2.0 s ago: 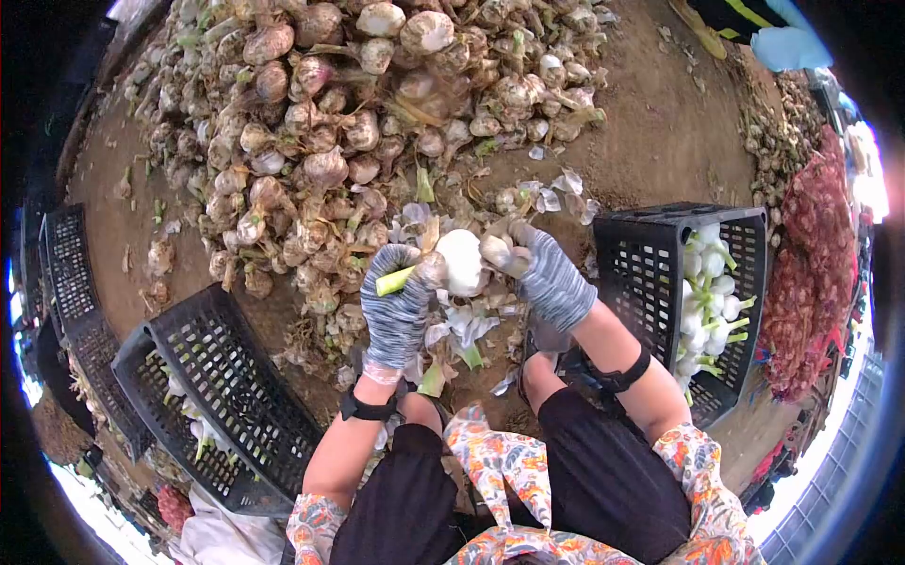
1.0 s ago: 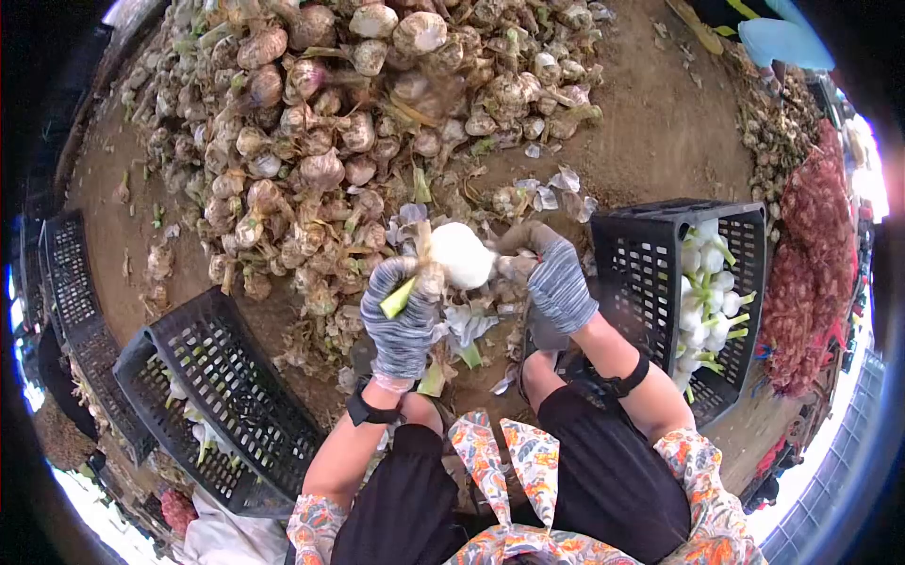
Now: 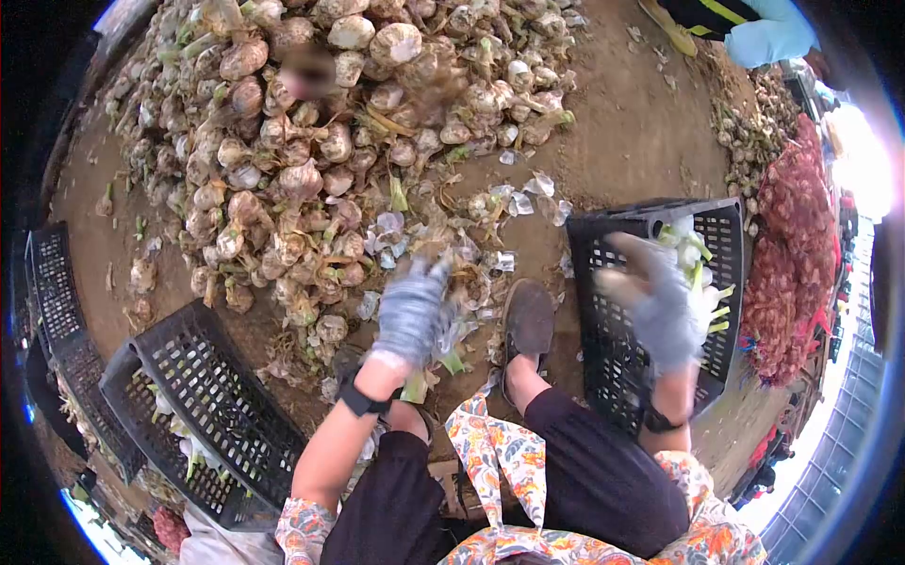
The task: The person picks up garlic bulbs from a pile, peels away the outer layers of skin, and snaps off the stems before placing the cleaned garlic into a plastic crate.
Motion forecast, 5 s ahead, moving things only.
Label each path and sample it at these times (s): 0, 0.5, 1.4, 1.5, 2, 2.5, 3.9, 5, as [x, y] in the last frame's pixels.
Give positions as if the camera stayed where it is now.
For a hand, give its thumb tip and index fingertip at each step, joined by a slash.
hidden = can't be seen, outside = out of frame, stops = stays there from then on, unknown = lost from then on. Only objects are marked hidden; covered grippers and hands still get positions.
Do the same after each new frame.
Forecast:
garlic bulb with green stem: [484, 208] [471, 224] [440, 274] [446, 275] [452, 275] [454, 275] [468, 271] [449, 264]
left hand: [459, 296]/[445, 260] [471, 293]/[449, 246] [450, 298]/[429, 250] [465, 305]/[436, 250] [463, 297]/[442, 249] [464, 295]/[446, 252] [444, 271]/[447, 244] [456, 272]/[424, 230]
right hand: [608, 283]/[623, 243] [489, 219]/[496, 216] [477, 274]/[477, 254] [467, 271]/[470, 255] [485, 270]/[481, 253] [487, 265]/[484, 254] [490, 276]/[480, 264] [465, 282]/[463, 267]

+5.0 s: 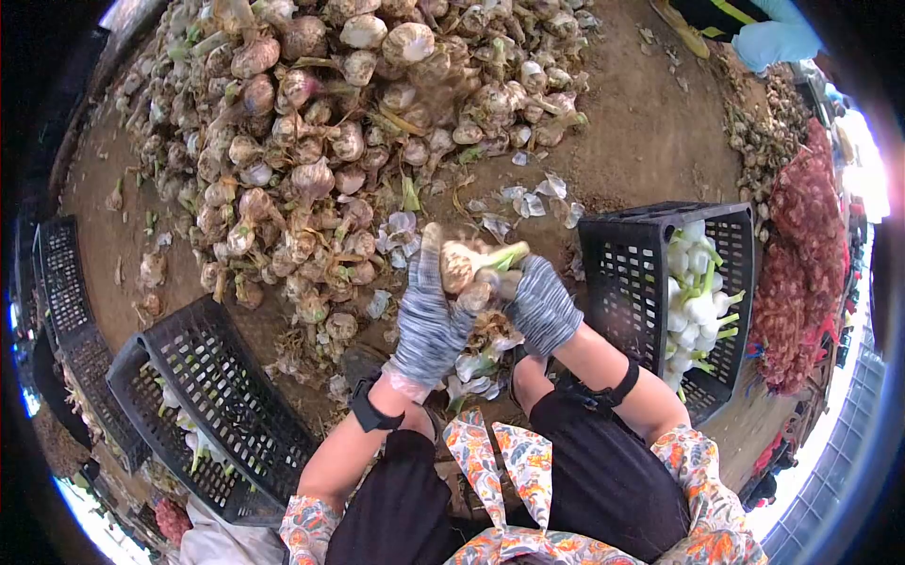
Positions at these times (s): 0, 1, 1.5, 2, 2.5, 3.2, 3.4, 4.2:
garlic bulb with green stem: [461, 266] [465, 279] [465, 281] [480, 309] [433, 267] hidden hidden hidden
left hand: [467, 273]/[436, 231] [457, 281]/[450, 257] [457, 283]/[444, 264] [452, 317]/[453, 287] [403, 277]/[403, 263] [482, 304]/[488, 292] [467, 297]/[472, 287] [473, 271]/[433, 210]
right hand: [477, 284]/[474, 269] [503, 265]/[485, 242] [468, 296]/[478, 260] [512, 259]/[514, 250] [536, 301]/[520, 256] [664, 286]/[671, 259] [520, 108]/[540, 99] [482, 233]/[483, 214]

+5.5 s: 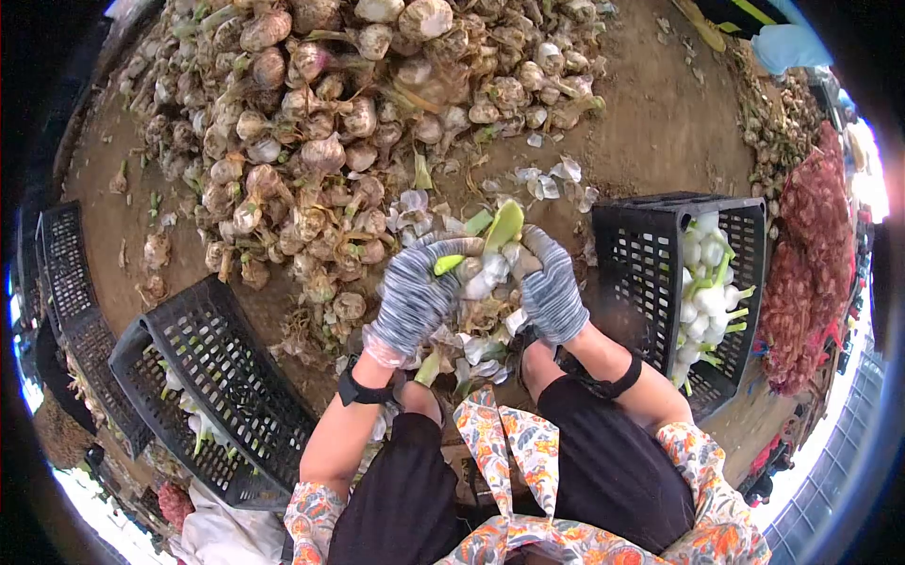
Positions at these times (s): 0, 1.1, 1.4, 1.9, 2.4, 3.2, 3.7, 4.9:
garlic bulb with green stem: [481, 273] [477, 271] [477, 277] [458, 283] [463, 269] hidden hidden hidden
brown unpeeled garlic bulb: hidden hidden hidden hidden hidden hidden [489, 150] [472, 227]
left hand: [461, 272]/[469, 244] [462, 265]/[463, 248] [466, 271]/[468, 256] [439, 258]/[454, 252] [444, 261]/[457, 251] [467, 253]/[471, 238] [470, 237]/[446, 194] [470, 258]/[458, 197]
right hand: [512, 252]/[510, 237] [495, 273]/[496, 246] [509, 263]/[501, 252] [510, 320]/[497, 310] [507, 268]/[496, 255] [596, 191]/[604, 162] [520, 134]/[517, 129] [501, 233]/[494, 210]

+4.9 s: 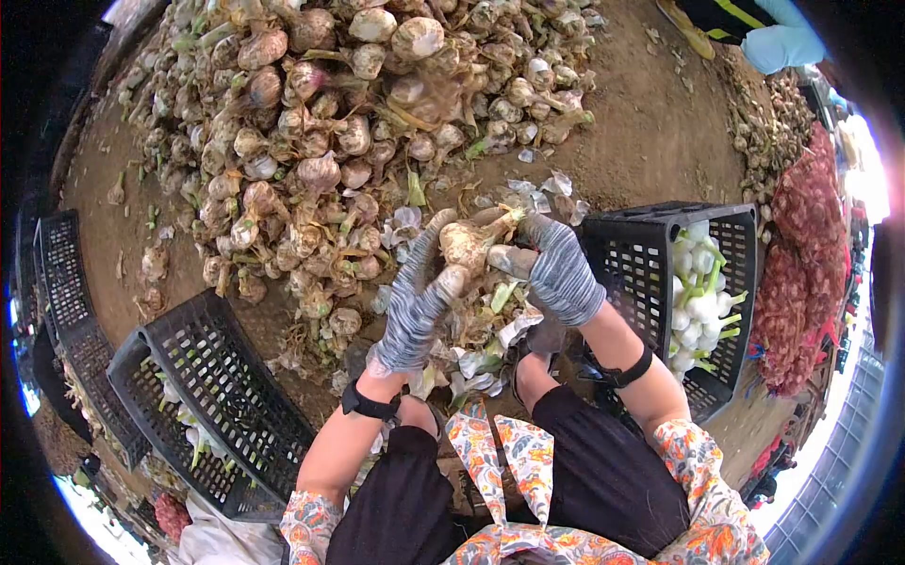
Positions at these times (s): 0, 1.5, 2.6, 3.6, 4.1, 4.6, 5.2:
brown unpeeled garlic bulb: [464, 244] outside hidden hidden hidden hidden hidden
large garlic bulb with green stem: hidden hidden [439, 220] [427, 288] [455, 285] [430, 304] [521, 316]
left hand: [462, 275]/[450, 215] [442, 270]/[442, 245] [447, 280]/[410, 234] [397, 275]/[437, 286] [453, 289]/[433, 261] [390, 291]/[414, 271] [477, 312]/[486, 293]
right hand: [492, 250]/[485, 227] outside [451, 207]/[454, 199] [478, 287]/[465, 266] [471, 284]/[464, 265] [483, 297]/[473, 286] [528, 332]/[515, 288]

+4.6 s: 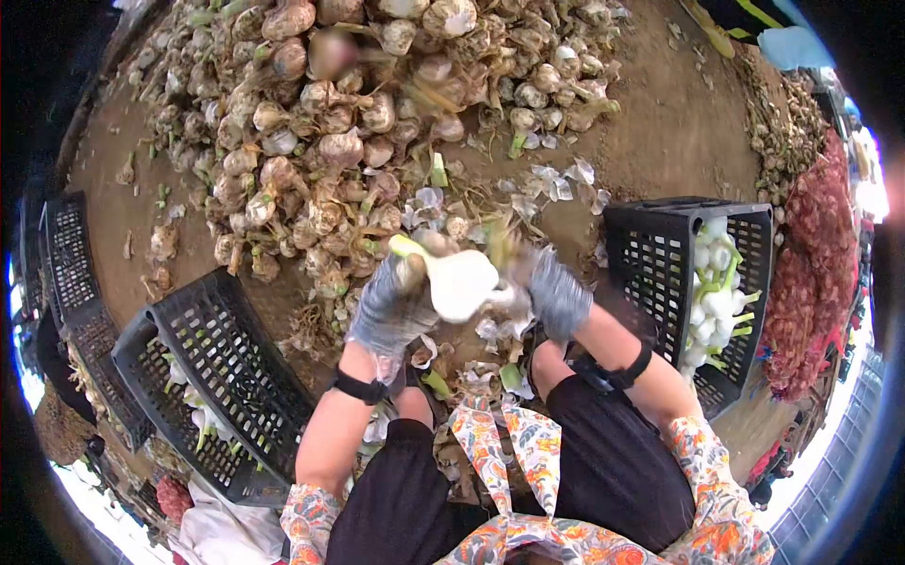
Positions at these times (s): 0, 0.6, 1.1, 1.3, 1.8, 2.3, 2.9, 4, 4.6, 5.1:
large garlic bulb with green stem: [461, 284] [550, 300] hidden hidden hidden hidden hidden hidden hidden hidden
small garlic bulb with thin stem: [457, 226] [457, 226] [464, 230] [490, 247] [503, 260] [495, 266] [496, 269] [475, 255] [467, 288] [469, 283]
left hand: [420, 268]/[445, 249] [506, 294]/[513, 276] [468, 251]/[452, 213] [504, 270]/[481, 230] [513, 285]/[500, 243] [499, 286]/[497, 247] unknown
right hand: [509, 280]/[499, 268] [560, 316]/[545, 272] [557, 270]/[561, 266] [512, 242]/[512, 230] [531, 253]/[526, 239] [521, 253]/[517, 243] [524, 259]/[518, 252] [498, 287]/[491, 265] [488, 308]/[480, 288] [537, 273]/[509, 260]

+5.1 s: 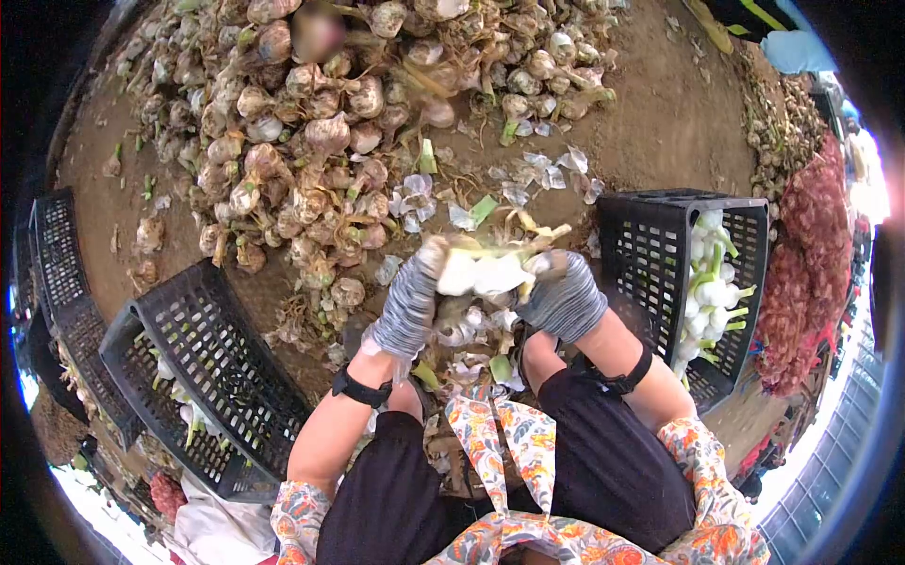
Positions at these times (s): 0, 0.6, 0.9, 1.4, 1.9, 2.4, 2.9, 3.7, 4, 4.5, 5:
small garlic bulb with thin stem: [458, 273] [467, 254] [478, 261] [487, 258] [471, 268] [475, 258] [474, 253] hidden hidden hidden hidden
garlic bulb with green stem: [515, 105] [515, 105] [515, 105] [515, 105] [515, 105] [515, 105] [515, 105] [504, 130] [448, 216] [450, 229] [444, 257]
left hand: [444, 250]/[469, 253] [450, 265]/[451, 243] [464, 270]/[463, 244] [470, 275]/[473, 253] [440, 262]/[457, 247] [447, 261]/[465, 250] [443, 254]/[451, 243] [326, 318]/[293, 274] [475, 257]/[436, 185] [466, 256]/[443, 198] [416, 212]/[436, 228]
right hand: [530, 263]/[500, 249] [547, 282]/[517, 259] [502, 266]/[504, 234] [502, 273]/[503, 251] [513, 267]/[500, 231] [521, 250]/[510, 230] [540, 238]/[535, 222] [515, 134]/[522, 120] [475, 201]/[481, 190] [492, 218]/[494, 207] [481, 286]/[483, 266]

